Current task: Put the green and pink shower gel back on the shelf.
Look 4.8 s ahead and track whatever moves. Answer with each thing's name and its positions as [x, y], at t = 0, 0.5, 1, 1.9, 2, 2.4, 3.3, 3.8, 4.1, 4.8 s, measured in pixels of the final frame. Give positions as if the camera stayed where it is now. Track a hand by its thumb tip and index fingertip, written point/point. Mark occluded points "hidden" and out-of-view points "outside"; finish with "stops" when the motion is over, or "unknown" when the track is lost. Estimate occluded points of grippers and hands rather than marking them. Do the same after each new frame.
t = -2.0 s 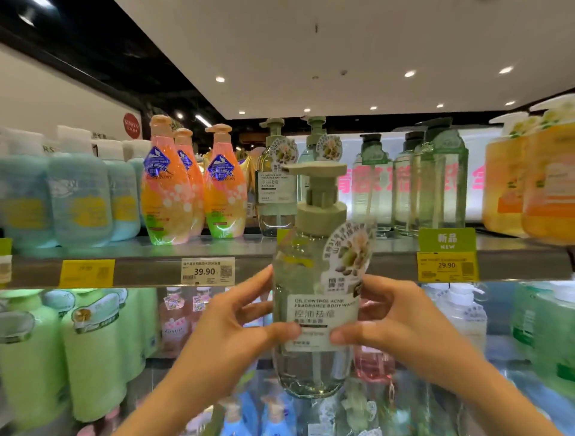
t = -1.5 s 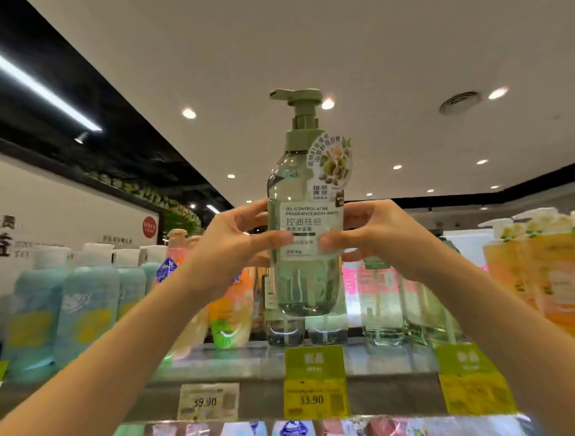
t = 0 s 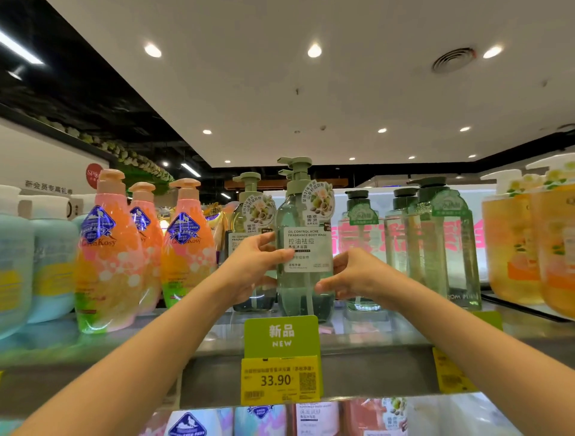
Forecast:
pale green pump bottle with white label: [305, 256] [303, 251] [300, 242] stops
left hand: [293, 252]/[295, 239] [291, 253]/[291, 252] [528, 409]/[528, 420] unknown
right hand: [314, 288]/[316, 280] [309, 291]/[320, 285] outside unknown

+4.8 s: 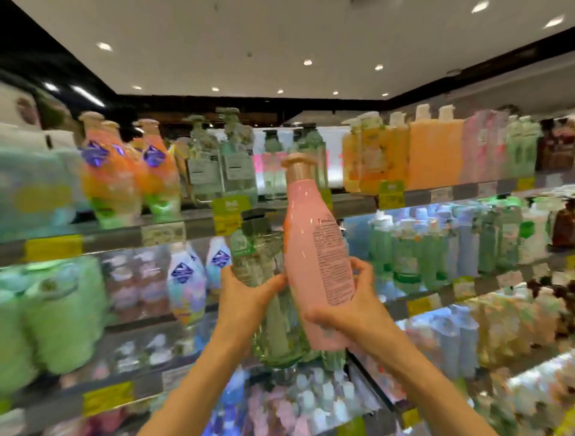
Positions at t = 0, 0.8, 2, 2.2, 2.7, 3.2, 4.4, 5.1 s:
pink and orange shower gel bottle: [317, 261] [193, 268] [136, 100] [144, 122] [155, 170] [163, 176] [154, 176] [152, 175]
clear green square bottle with dark pump: [270, 295] [137, 318] [66, 111] [85, 129] [100, 167] [105, 177] [104, 182] [134, 154]
left hand: [296, 274]/[257, 258] [160, 296]/[119, 280] [79, 92]/[49, 79] [101, 107]/[82, 97] [113, 150]/[87, 141] [119, 158]/[85, 155] [123, 162]/[74, 162] [130, 146]/[111, 128]
right hand: [307, 321]/[338, 256] [160, 327]/[199, 269] [120, 124]/[123, 109] [110, 129]/[133, 116] [132, 177]/[154, 161] [139, 178]/[162, 168] [152, 189]/[170, 177] [137, 173]/[141, 159]

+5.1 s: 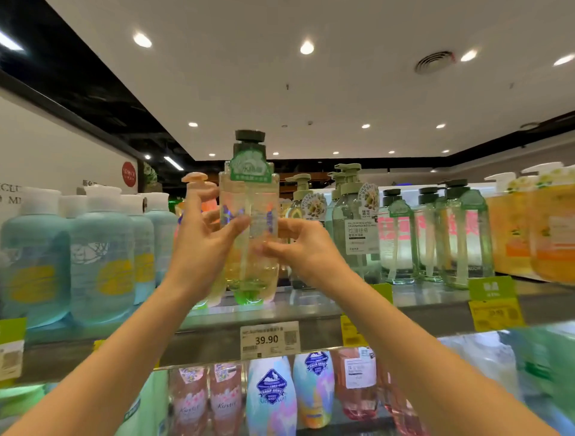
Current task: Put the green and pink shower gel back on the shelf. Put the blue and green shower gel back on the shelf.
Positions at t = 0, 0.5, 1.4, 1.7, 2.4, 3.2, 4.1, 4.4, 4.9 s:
clear green square bottle with dark pump: [249, 225] [414, 196] [396, 242] [396, 242] [396, 230] stops
left hand: [250, 215]/[228, 192] [460, 191]/[427, 169] [434, 248]/[398, 219] [434, 247]/[398, 218] [433, 258]/[443, 268] unknown
right hand: [250, 252]/[254, 231] [458, 221]/[451, 203] [427, 260]/[442, 260] [425, 257]/[444, 265] [490, 260]/[486, 262] unknown

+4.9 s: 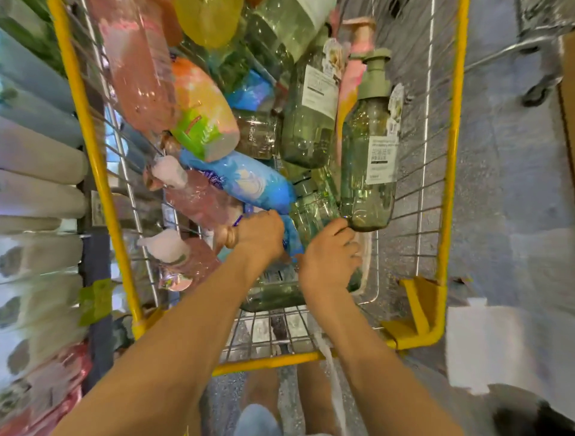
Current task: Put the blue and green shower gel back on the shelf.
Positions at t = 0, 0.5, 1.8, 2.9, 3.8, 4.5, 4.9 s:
blue shower gel bottle with tan pump: [274, 237] [262, 216] hidden hidden outside outside outside
clear green square bottle with dark pump: [322, 225] [327, 203] hidden hidden hidden outside outside
left hand: [288, 253]/[270, 216] [270, 227]/[264, 184] unknown
right hand: [303, 263]/[343, 238] [296, 238]/[348, 206] unknown

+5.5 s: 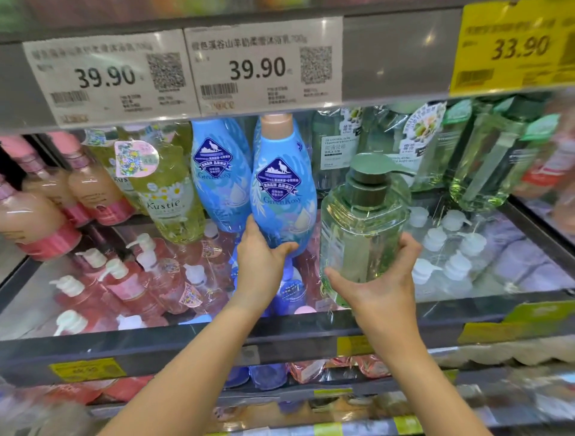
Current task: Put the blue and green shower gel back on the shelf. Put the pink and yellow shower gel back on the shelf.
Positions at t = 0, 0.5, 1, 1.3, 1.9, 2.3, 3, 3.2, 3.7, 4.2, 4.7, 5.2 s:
clear green square bottle with dark pump: [361, 236] [365, 224] [452, 211] [458, 206] [456, 165] [449, 157] [446, 181] stops
left hand: [294, 243]/[270, 219] [413, 268]/[354, 217] [477, 247]/[437, 200] [476, 255]/[430, 209] [450, 198]/[418, 176] [446, 187]/[425, 170] [461, 212]/[453, 218] [551, 215]/[537, 227] unknown
right hand: [323, 272]/[383, 231] [395, 269]/[398, 240] [449, 251]/[461, 229] [465, 244]/[474, 229] [461, 198]/[477, 196] [460, 184]/[473, 189] [509, 198]/[507, 202] outside unknown

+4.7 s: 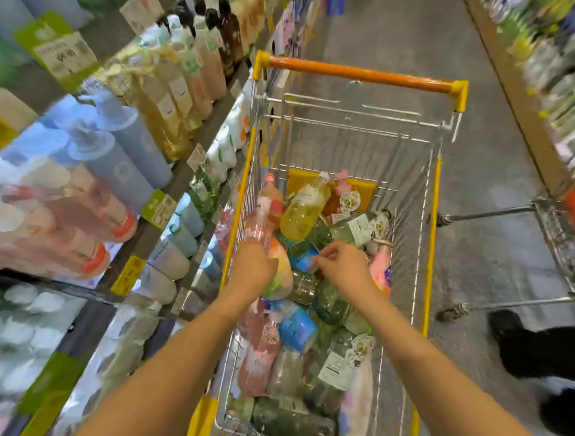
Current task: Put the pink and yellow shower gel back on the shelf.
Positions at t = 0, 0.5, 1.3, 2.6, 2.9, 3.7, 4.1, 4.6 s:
clear pink bottle with pale pump: [257, 230] [256, 230] [255, 208] hidden hidden hidden hidden hidden
left hand: [274, 255]/[258, 250] [275, 244]/[239, 227] [273, 230]/[243, 211] unknown
right hand: [313, 256]/[320, 256] [284, 205]/[311, 214] [294, 231]/[310, 215] unknown

